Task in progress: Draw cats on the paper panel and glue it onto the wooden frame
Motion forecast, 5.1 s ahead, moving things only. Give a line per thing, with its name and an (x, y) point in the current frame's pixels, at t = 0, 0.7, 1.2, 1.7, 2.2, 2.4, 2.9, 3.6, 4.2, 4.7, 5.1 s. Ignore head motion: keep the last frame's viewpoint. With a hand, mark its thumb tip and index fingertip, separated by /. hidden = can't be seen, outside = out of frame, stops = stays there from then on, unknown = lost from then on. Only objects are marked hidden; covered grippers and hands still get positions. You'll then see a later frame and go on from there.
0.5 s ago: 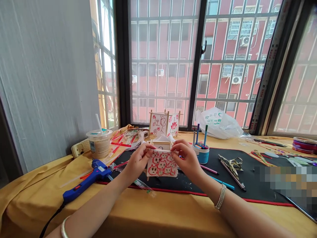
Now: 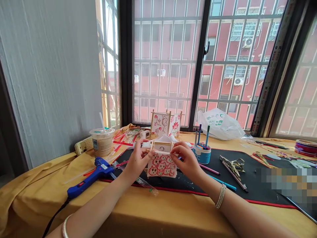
wooden lantern frame with red cat paper panel: (162, 160) (162, 161) (163, 160) (162, 156) (163, 153) (164, 153) (162, 153) (164, 152) (166, 151) (167, 154) (165, 158)
left hand: (155, 150)/(149, 143) (156, 152)/(151, 158) (155, 150)/(153, 151) (154, 151)/(152, 149) (154, 156)/(149, 153) (155, 156)/(150, 148) (153, 155)/(153, 156) (152, 155)/(156, 152) (155, 158)/(160, 151) (156, 155)/(154, 144) (157, 154)/(154, 154)
right hand: (172, 155)/(171, 156) (170, 155)/(168, 153) (170, 155)/(169, 156) (170, 156)/(170, 159) (171, 158)/(168, 162) (170, 159)/(169, 163) (168, 162)/(166, 164) (168, 161)/(164, 160) (169, 157)/(167, 156) (169, 154)/(168, 154) (169, 155)/(167, 155)

